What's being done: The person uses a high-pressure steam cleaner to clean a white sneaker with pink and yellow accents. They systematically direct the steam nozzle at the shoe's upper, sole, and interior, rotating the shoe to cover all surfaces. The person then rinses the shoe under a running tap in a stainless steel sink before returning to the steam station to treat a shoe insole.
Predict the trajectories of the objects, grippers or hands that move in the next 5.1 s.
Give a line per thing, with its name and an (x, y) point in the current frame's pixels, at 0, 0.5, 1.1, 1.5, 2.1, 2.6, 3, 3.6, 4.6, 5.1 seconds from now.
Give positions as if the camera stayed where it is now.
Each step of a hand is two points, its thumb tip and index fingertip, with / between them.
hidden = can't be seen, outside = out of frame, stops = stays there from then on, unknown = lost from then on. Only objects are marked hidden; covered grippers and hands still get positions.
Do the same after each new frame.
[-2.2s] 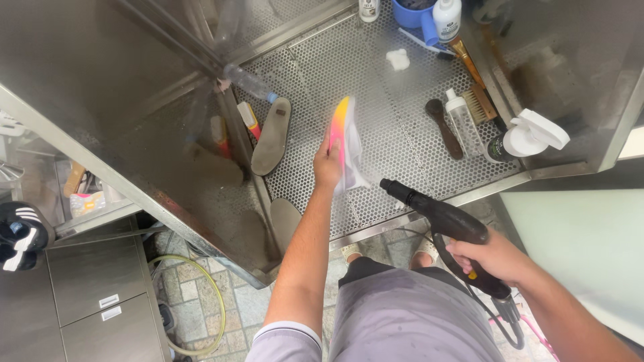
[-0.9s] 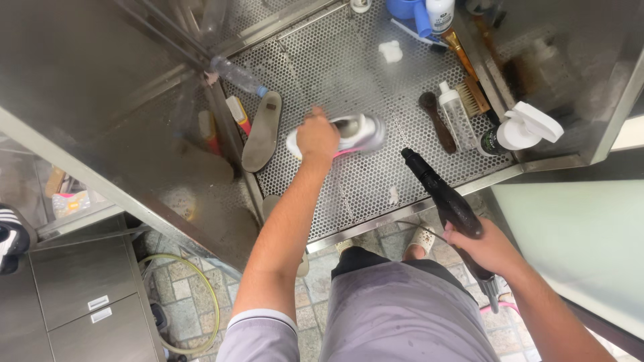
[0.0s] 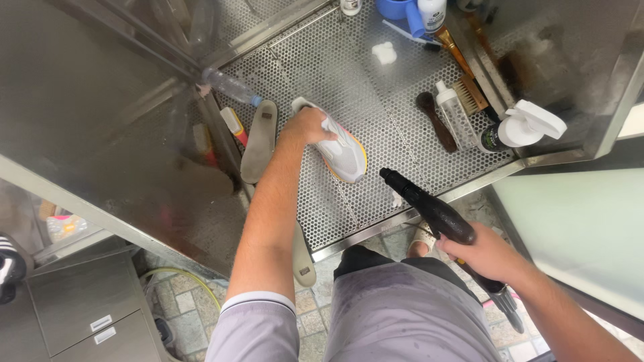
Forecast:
black steam cleaner gun: (439, 215) (444, 203) (440, 202) (423, 198) (417, 196) (420, 200) (429, 205) (417, 199) (445, 215) (455, 225)
left hand: (334, 138)/(325, 116) (324, 116)/(321, 118) (316, 108)/(315, 119) (314, 99)/(314, 116) (312, 98)/(309, 116) (311, 99)/(308, 117) (310, 97)/(308, 114) (315, 96)/(313, 113) (321, 130)/(317, 130) (316, 142)/(321, 138)
right hand: (439, 244)/(444, 248) (443, 229)/(462, 239) (439, 228)/(457, 239) (427, 226)/(437, 229) (421, 228)/(429, 226) (420, 229)/(431, 231) (432, 230)/(444, 234) (419, 230)/(430, 230) (443, 243)/(449, 240) (450, 252)/(454, 251)

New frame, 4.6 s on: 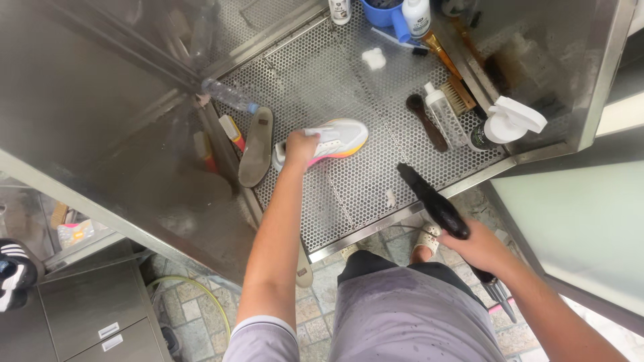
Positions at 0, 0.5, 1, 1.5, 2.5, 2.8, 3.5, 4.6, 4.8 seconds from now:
white sneaker with pink and yellow sole: (323, 143) (330, 139) (327, 149) (330, 151) (330, 133) (334, 138) (318, 125) (357, 151) (357, 151)
black steam cleaner gun: (442, 211) (452, 220) (439, 193) (438, 177) (419, 194) (432, 192) (450, 216) (437, 195) (423, 191)
left hand: (319, 136)/(315, 136) (312, 146)/(318, 143) (334, 158)/(330, 152) (339, 160)/(336, 155) (335, 140)/(326, 123) (329, 131)/(316, 117) (303, 103)/(286, 94) (357, 198)/(333, 191) (399, 198)/(395, 176)
right hand: (441, 238)/(447, 236) (448, 247)/(452, 246) (433, 214)/(443, 222) (431, 199)/(439, 205) (419, 220)/(426, 219) (428, 219)/(436, 213) (449, 244)/(454, 243) (432, 223)/(440, 225) (417, 218)/(431, 225)

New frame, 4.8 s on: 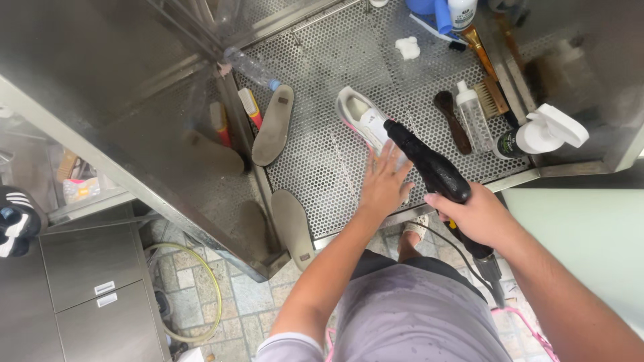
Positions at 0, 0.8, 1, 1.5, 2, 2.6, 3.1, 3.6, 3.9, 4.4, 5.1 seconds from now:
white sneaker with pink and yellow sole: (372, 128) (376, 132) (376, 132) (380, 134) (369, 136) (373, 139) (367, 141) (371, 141) (370, 143) (369, 145) (347, 158)
black steam cleaner gun: (439, 174) (435, 167) (438, 167) (436, 159) (422, 157) (423, 154) (423, 160) (414, 157) (410, 154) (410, 151) (432, 174)
left hand: (411, 183)/(410, 160) (397, 180)/(410, 165) (396, 181)/(409, 165) (394, 184)/(407, 165) (393, 183)/(401, 168) (392, 188)/(383, 170) (385, 155)/(340, 134) (392, 157)/(349, 138) (392, 159)/(349, 139) (392, 162)/(347, 143) (342, 174)/(328, 141)
right hand: (429, 200)/(441, 210) (423, 189)/(444, 209) (423, 188)/(445, 207) (426, 180)/(438, 197) (414, 179)/(427, 196) (415, 177)/(424, 188) (413, 182)/(425, 193) (406, 179)/(423, 195) (403, 175)/(419, 191) (401, 173)/(417, 189) (427, 197)/(434, 203)

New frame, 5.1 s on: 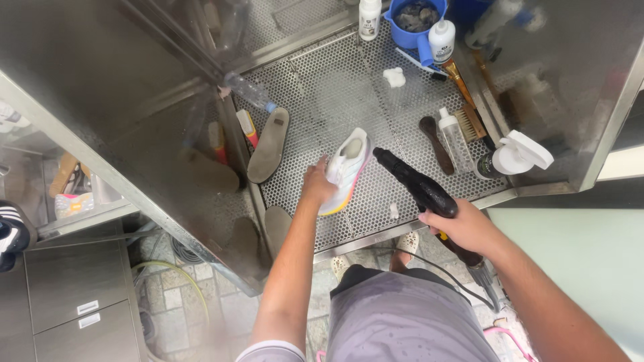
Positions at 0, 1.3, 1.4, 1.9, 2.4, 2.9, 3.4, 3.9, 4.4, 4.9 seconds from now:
white sneaker with pink and yellow sole: (343, 172) (341, 137) (341, 136) (343, 139) (344, 139) (344, 138) (342, 139) (343, 139) (343, 138) (335, 131)
black steam cleaner gun: (428, 195) (439, 187) (439, 185) (429, 178) (424, 179) (419, 179) (421, 177) (427, 175) (423, 179) (450, 200)
left hand: (338, 188)/(324, 154) (335, 148)/(328, 116) (336, 148)/(330, 117) (340, 151)/(330, 120) (341, 153)/(331, 121) (341, 152)/(331, 121) (339, 153)/(330, 121) (340, 153)/(331, 122) (340, 152)/(330, 121) (338, 140)/(323, 107)
right hand: (422, 219)/(430, 225) (426, 203)/(432, 211) (427, 201)/(433, 209) (418, 193)/(423, 201) (411, 194)/(419, 205) (408, 195)/(417, 206) (408, 192)/(417, 204) (414, 189)/(423, 201) (412, 195)/(418, 205) (436, 217)/(442, 225)

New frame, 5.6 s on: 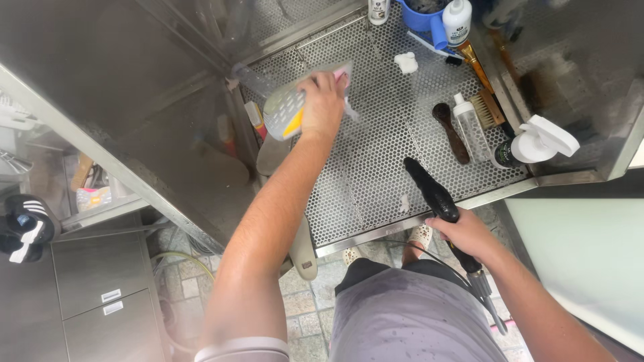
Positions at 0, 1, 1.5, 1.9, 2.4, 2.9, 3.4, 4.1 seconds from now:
white sneaker with pink and yellow sole: (305, 103) (320, 164) (313, 164) (350, 134) (353, 116) stops
black steam cleaner gun: (439, 200) (438, 194) (442, 193) (442, 204) (414, 198) (393, 192) (390, 186) (384, 188)
left hand: (331, 98)/(339, 74) (329, 184)/(316, 149) (312, 139)/(314, 141) (353, 128)/(360, 113) (323, 122)/(311, 98) (318, 120)/(308, 102) stops
right hand: (430, 222)/(436, 228) (429, 216)/(438, 221) (432, 216)/(440, 220) (434, 225)/(440, 230) (411, 222)/(416, 223) (392, 214)/(403, 219) (388, 207)/(398, 214) (383, 209)/(390, 214)

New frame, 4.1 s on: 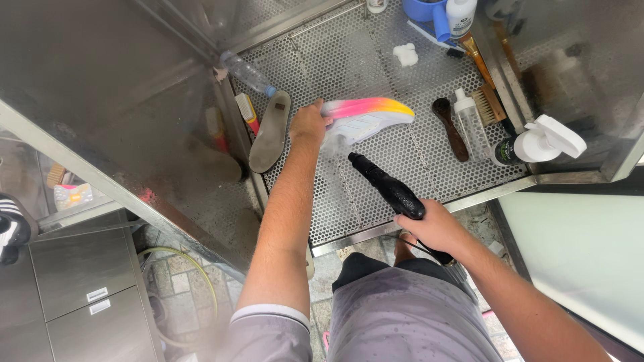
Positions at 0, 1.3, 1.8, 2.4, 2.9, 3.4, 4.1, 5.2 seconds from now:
white sneaker with pink and yellow sole: (362, 119) (363, 117) (362, 118) (363, 118) (362, 115) (364, 79) (341, 141) (350, 145)
black steam cleaner gun: (399, 197) (399, 193) (394, 191) (389, 190) (390, 197) (452, 201) (441, 195) (383, 175)
left hand: (332, 121)/(320, 102) (332, 119)/(319, 99) (332, 119)/(320, 102) (332, 119)/(320, 105) (338, 132)/(314, 101) (339, 118)/(331, 106) (319, 107)/(285, 88) (364, 159)/(326, 138)
right hand: (398, 220)/(404, 225) (396, 216)/(404, 219) (390, 214)/(403, 223) (385, 213)/(396, 219) (391, 225)/(400, 226) (445, 226)/(450, 223) (434, 229)/(434, 210) (375, 197)/(386, 202)

